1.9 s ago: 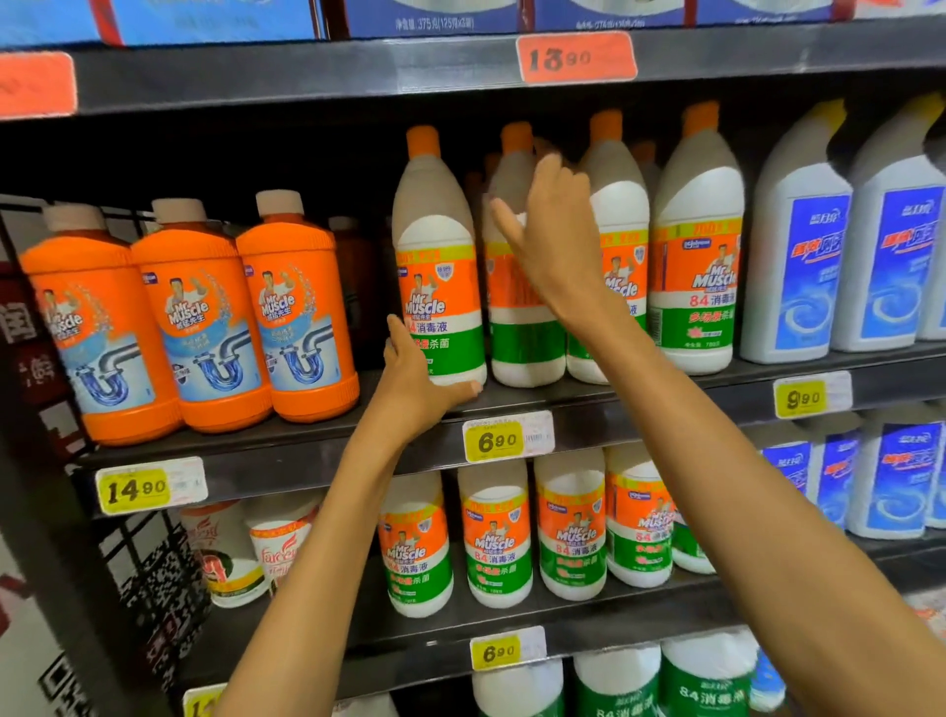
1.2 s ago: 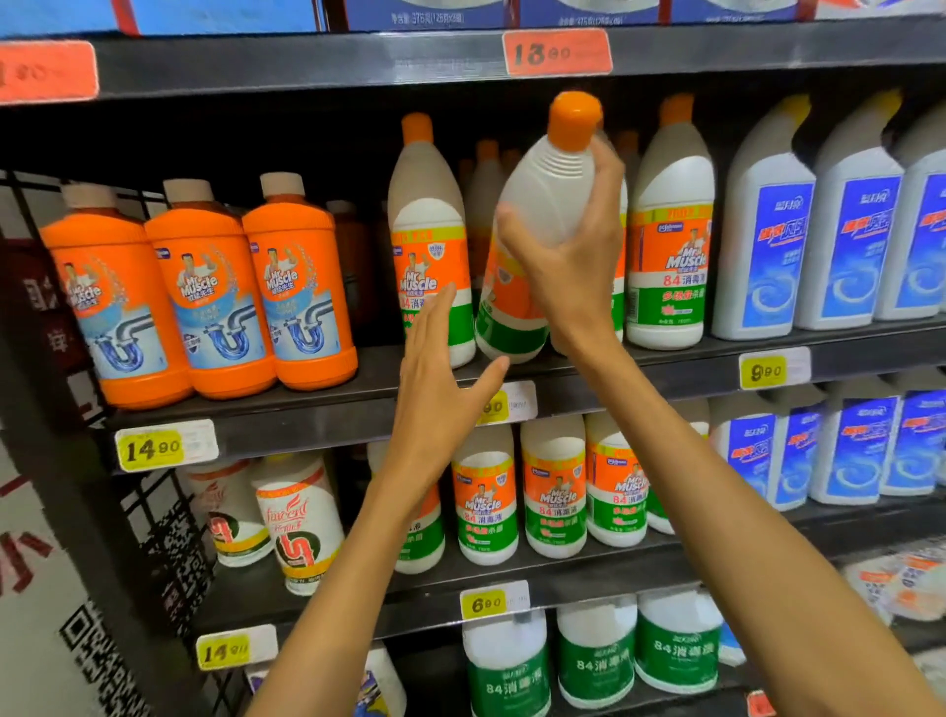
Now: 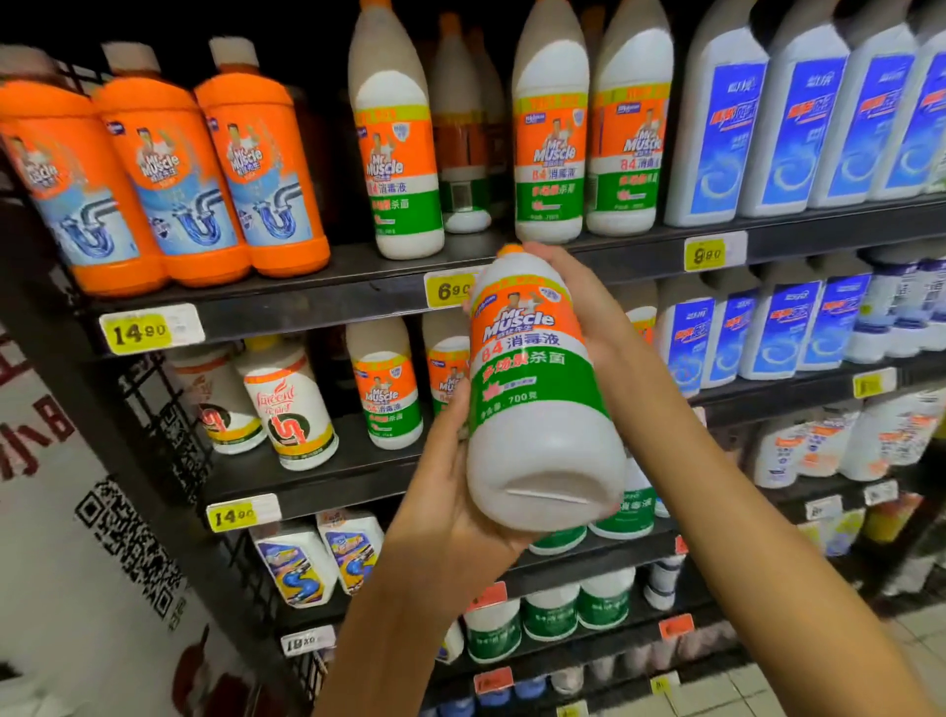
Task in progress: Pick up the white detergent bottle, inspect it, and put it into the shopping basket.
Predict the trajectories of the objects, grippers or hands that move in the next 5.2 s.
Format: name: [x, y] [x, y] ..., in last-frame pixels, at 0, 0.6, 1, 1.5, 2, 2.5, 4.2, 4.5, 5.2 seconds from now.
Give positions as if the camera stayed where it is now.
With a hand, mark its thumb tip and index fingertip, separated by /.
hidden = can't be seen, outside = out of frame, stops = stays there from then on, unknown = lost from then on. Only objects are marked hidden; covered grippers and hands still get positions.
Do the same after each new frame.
white Mr Muscle bottle with orange cap: [532, 377] [618, 368] [659, 353] [628, 385] [596, 380] [586, 345] hidden [580, 377] [567, 325]
left hand: [489, 393]/[567, 386] [596, 412]/[633, 406] [680, 444]/[599, 381] [594, 434]/[583, 418] [550, 371]/[648, 410] [559, 369]/[598, 367] unknown
right hand: [515, 250]/[495, 286] [628, 220]/[570, 248] [693, 294]/[639, 257] [666, 244]/[591, 257] [608, 221]/[548, 254] [610, 196]/[565, 215] unknown

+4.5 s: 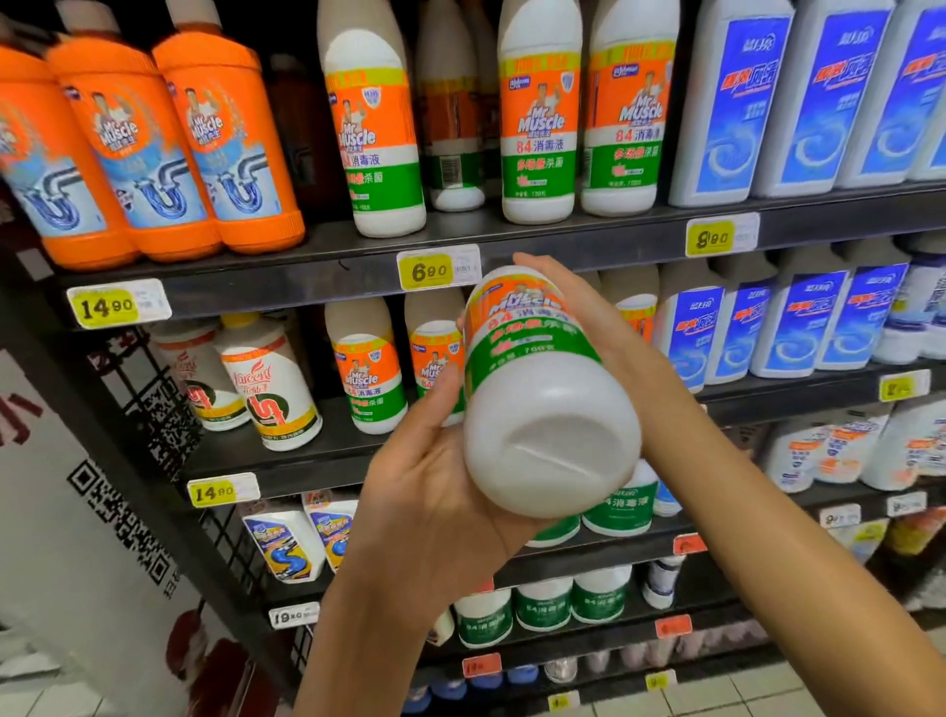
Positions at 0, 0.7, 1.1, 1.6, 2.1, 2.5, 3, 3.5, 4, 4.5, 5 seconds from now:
white Mr Muscle bottle with orange cap: [538, 370] [526, 313] [524, 357] [507, 279] [475, 133] [467, 92] [454, 92] [458, 100] stops
white Mr Muscle bottle with orange cap: [540, 92] [540, 92] [540, 92] [540, 92] [540, 92] [540, 92] [540, 92] [540, 92] [544, 81] [579, 80] [572, 307]
left hand: [502, 384]/[571, 378] [568, 469]/[512, 359] [543, 450]/[494, 360] [553, 391]/[504, 328] [513, 197]/[459, 147] [492, 181]/[416, 126] [484, 191]/[414, 168] [480, 201]/[424, 167] [509, 203]/[464, 146] [586, 214]/[500, 144] [581, 368]/[600, 342]
right hand: [512, 256]/[493, 283] [508, 230]/[487, 173] [490, 360]/[461, 264] [499, 150]/[493, 119] outside/[477, 13] outside [438, 44]/outside [447, 45]/outside [511, 16]/outside outside [569, 140]/[526, 165]

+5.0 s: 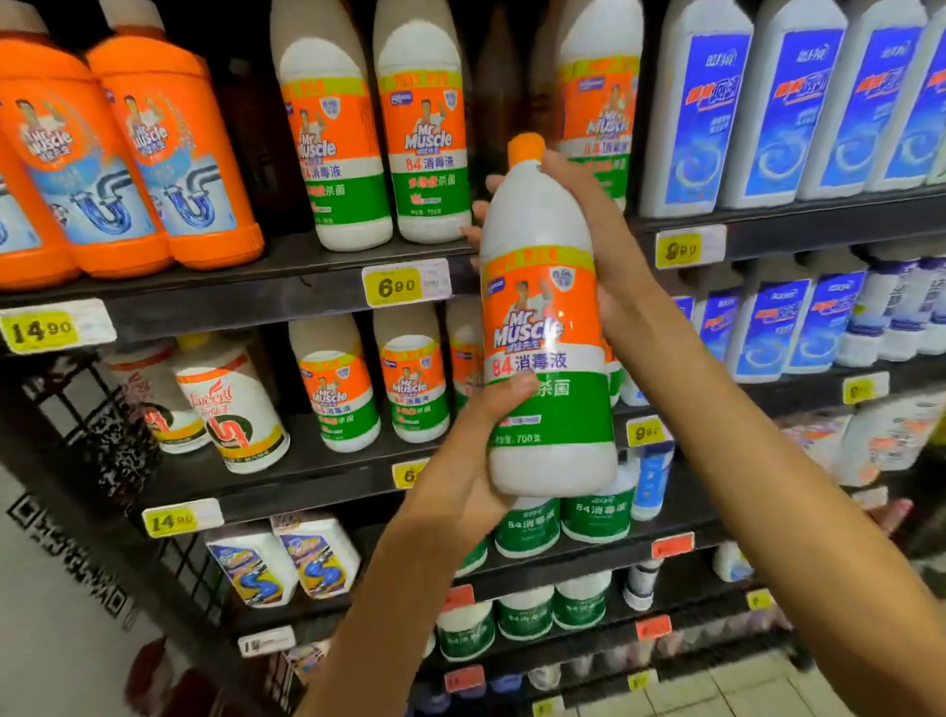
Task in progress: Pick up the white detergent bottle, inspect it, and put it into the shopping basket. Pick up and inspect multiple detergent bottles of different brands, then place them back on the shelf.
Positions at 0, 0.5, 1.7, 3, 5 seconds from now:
white Mr Muscle bottle with orange cap: [542, 325] [552, 407] outside hidden outside
left hand: [550, 398]/[570, 365] [508, 402]/[601, 442] outside unknown
right hand: [534, 156]/[492, 179] [574, 231]/[542, 262] unknown

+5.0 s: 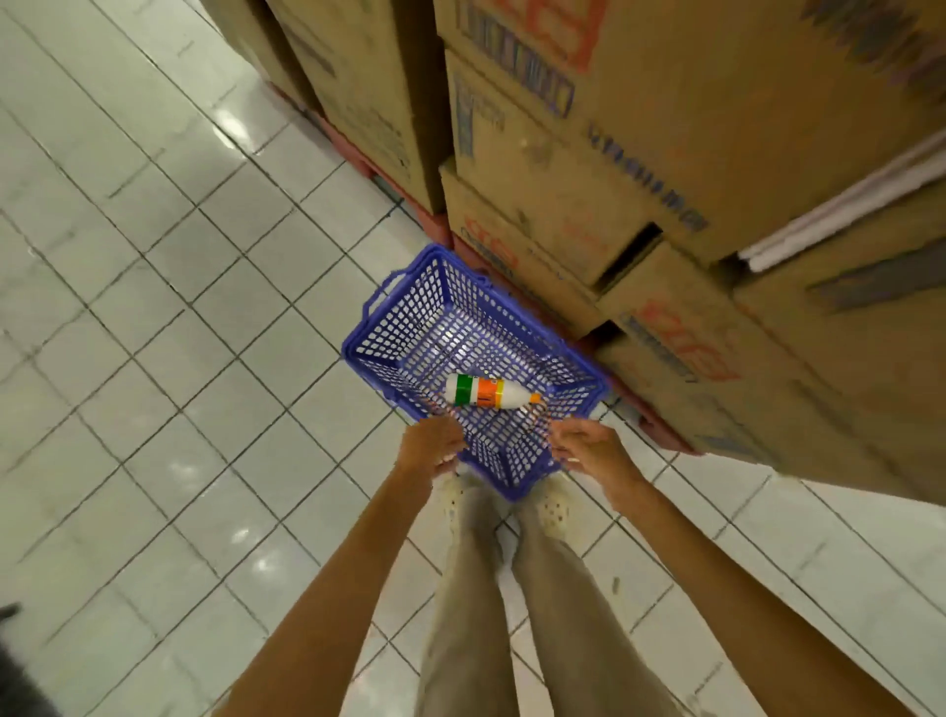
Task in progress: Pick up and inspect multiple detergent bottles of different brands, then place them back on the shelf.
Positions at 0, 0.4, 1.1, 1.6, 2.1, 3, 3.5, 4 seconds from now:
left hand: [449, 434]/[468, 427] outside outside unknown
right hand: [557, 439]/[549, 440] outside outside outside unknown

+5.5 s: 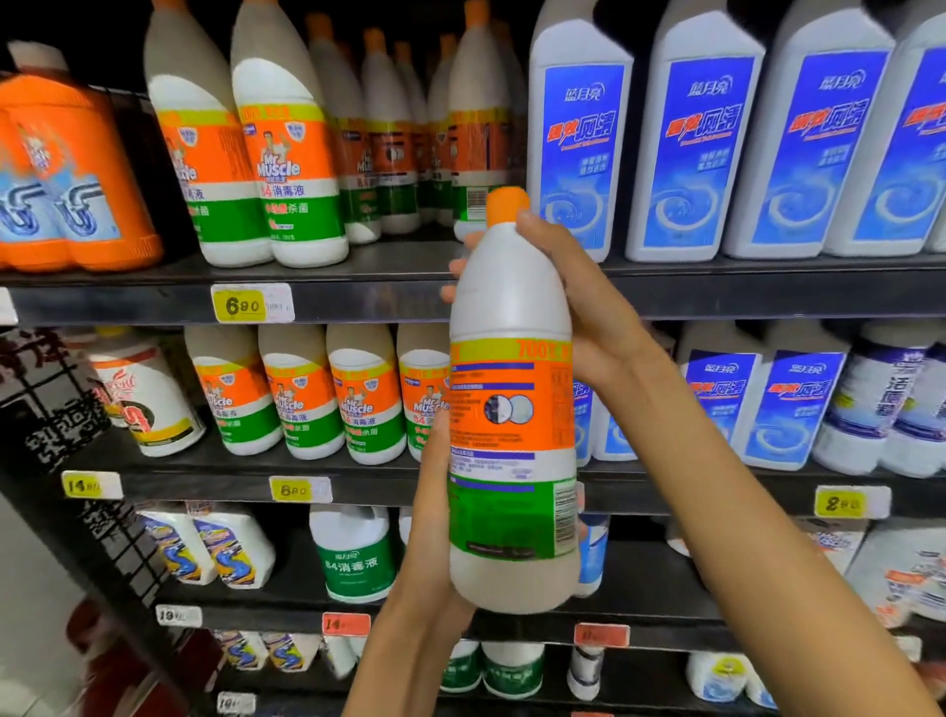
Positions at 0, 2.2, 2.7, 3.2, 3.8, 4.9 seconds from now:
white Mr Muscle bottle with orange cap: [511, 407] hidden [487, 362] [507, 308] [462, 113] [450, 125]

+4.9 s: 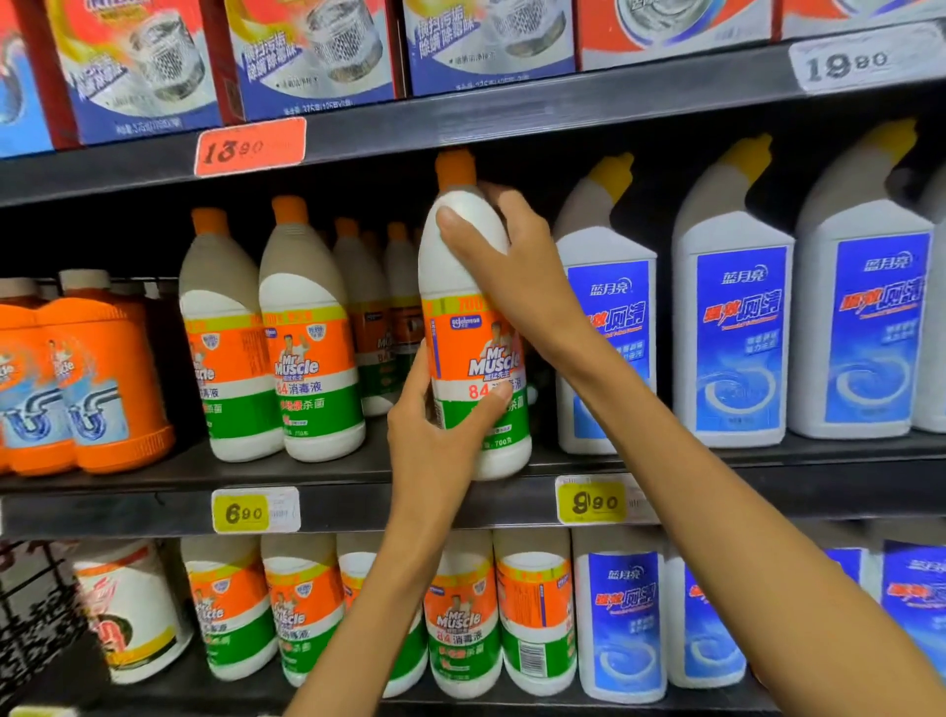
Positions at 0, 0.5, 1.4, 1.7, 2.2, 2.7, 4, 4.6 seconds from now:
white Mr Muscle bottle with orange cap: [473, 322] [488, 317] [500, 316] stops
blue-labelled toilet cleaner bottle with yellow cap: [608, 322] [608, 322] [609, 314] [641, 322] [768, 505] [724, 526] [829, 645] [911, 694]
left hand: [508, 385]/[459, 331] [511, 388]/[460, 342] [615, 389]/[551, 341] [635, 403]/[576, 354] [738, 568]/[788, 557] outside/[719, 552] [782, 681]/[887, 677] outside
right hand: [441, 209]/[465, 204] [456, 272]/[498, 266] [588, 270]/[614, 228] [625, 277]/[653, 236] [783, 320]/[678, 335] [708, 355]/[689, 366] [766, 400]/[730, 444] [756, 453]/[749, 488]

